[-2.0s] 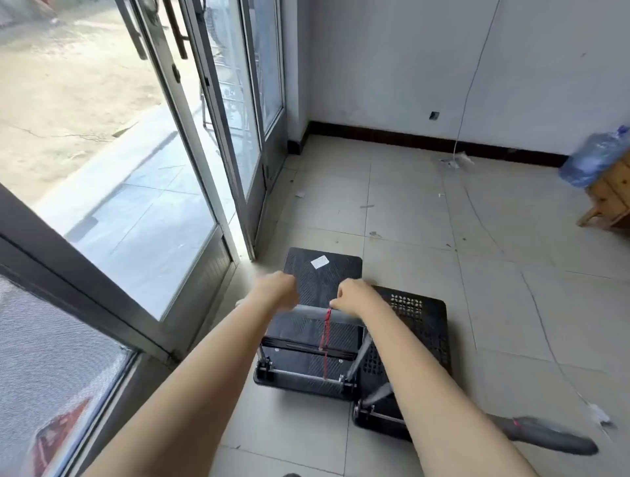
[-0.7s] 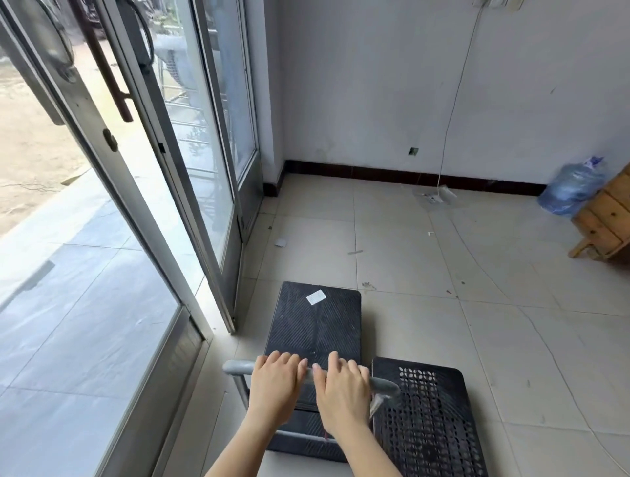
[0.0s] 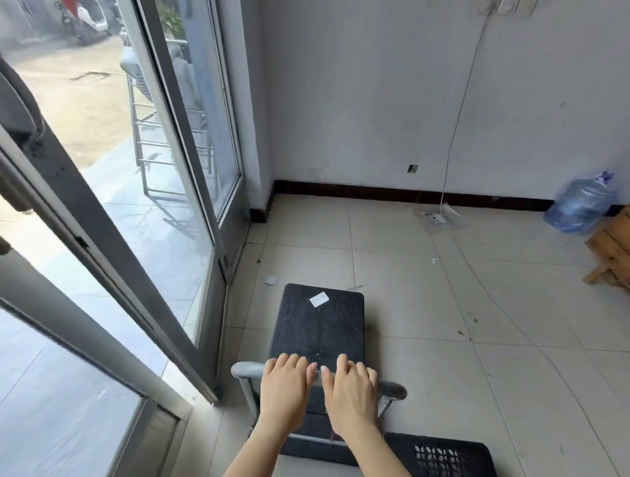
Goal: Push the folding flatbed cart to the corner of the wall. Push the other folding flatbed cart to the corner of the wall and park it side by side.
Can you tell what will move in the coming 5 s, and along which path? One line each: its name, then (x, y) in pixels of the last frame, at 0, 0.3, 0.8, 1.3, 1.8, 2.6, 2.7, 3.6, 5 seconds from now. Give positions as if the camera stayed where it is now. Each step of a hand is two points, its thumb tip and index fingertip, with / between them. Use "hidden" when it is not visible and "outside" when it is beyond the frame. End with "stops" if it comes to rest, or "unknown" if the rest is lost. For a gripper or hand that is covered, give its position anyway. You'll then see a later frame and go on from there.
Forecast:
black solid-deck flatbed cart with white sticker: (317, 346) (307, 285) (319, 211) (319, 169) (312, 142) (323, 124) (323, 123) (315, 212) (315, 212)
left hand: (310, 364)/(304, 380) (306, 303)/(298, 318) (310, 221)/(305, 239) (317, 178)/(312, 189) (310, 147)/(305, 159) (314, 129)/(309, 144) (315, 126)/(309, 142) (312, 65)/(316, 73) outside
right hand: (326, 367)/(340, 375) (320, 305)/(328, 318) (322, 219)/(327, 238) (327, 174)/(330, 190) (318, 151)/(322, 161) (321, 126)/(323, 146) (321, 124)/(323, 144) (328, 62)/(336, 69) outside

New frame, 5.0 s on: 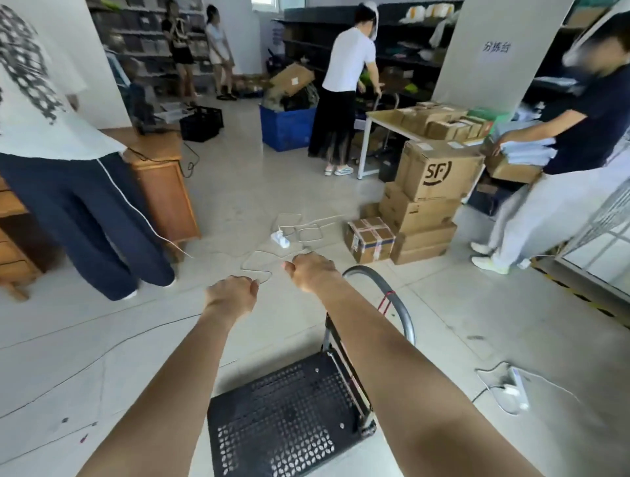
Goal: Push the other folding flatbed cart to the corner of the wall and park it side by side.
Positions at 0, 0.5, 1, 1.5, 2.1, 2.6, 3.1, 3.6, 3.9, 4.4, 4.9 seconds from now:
black perforated-deck flatbed cart: (287, 418) (287, 418) (287, 418) (300, 411) (300, 404) (291, 413) (265, 421) (219, 456) (187, 475) outside outside
left hand: (254, 276)/(247, 284) (352, 277)/(338, 286) (400, 290)/(387, 303) (398, 289)/(393, 298) (404, 304)/(398, 305) (397, 315)/(400, 320) (365, 325)/(367, 334) (298, 361)/(300, 374) (252, 384)/(256, 393) (144, 409)/(152, 416) (4, 462)/(8, 471)
right hand: (286, 260)/(298, 266) (379, 262)/(385, 269) (406, 274)/(413, 281) (388, 276)/(391, 278) (383, 285)/(383, 286) (383, 302)/(383, 306) (350, 317)/(356, 318) (287, 352)/(294, 347) (246, 369)/(255, 363) (159, 385)/(174, 375) (16, 433)/(42, 421)

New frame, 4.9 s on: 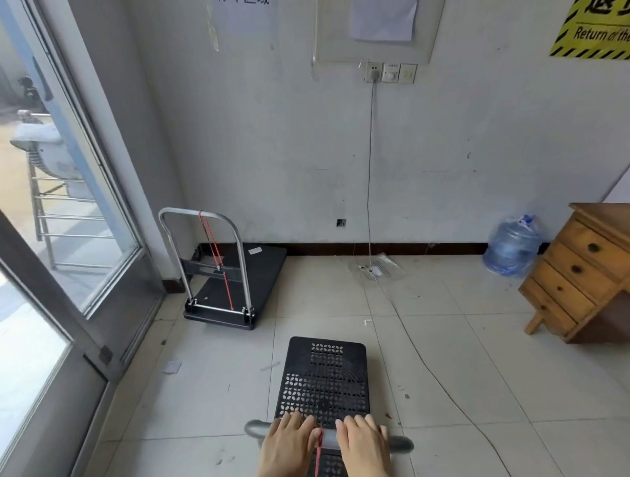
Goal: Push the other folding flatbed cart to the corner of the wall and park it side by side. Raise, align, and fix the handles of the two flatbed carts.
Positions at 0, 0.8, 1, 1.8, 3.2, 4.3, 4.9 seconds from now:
black solid-deck flatbed cart with white sticker: (233, 283) (233, 283) (233, 283) (233, 283) (237, 226) (215, 226) (222, 226)
black perforated-deck flatbed cart: (324, 401) (325, 270) (320, 256) (309, 213) (287, 201) (248, 198) (248, 198)
left hand: (315, 424)/(307, 429) (325, 277)/(320, 278) (322, 254)/(318, 266) (307, 210)/(306, 217) (229, 198)/(227, 203) (194, 201)/(195, 210) (206, 204)/(206, 211)
right hand: (338, 426)/(347, 445) (339, 275)/(344, 286) (337, 256)/(339, 268) (318, 213)/(321, 221) (252, 203)/(253, 204) (208, 208)/(209, 209) (218, 204)/(219, 206)

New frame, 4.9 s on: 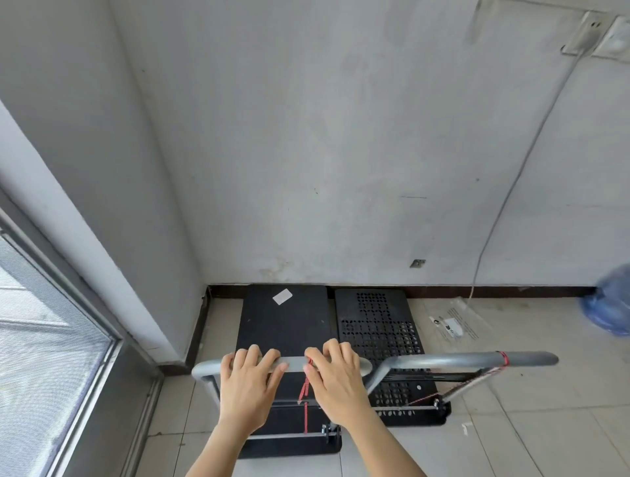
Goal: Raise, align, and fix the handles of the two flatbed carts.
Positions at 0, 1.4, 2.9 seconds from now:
black solid-deck flatbed cart with white sticker: (287, 352) (331, 378) (331, 378)
black perforated-deck flatbed cart: (384, 347) (463, 377) (447, 395)
left hand: (279, 361)/(273, 363) (526, 390)/(519, 379) (514, 412)/(510, 403)
right hand: (309, 362)/(306, 356) (530, 396)/(518, 392) (520, 417)/(505, 407)

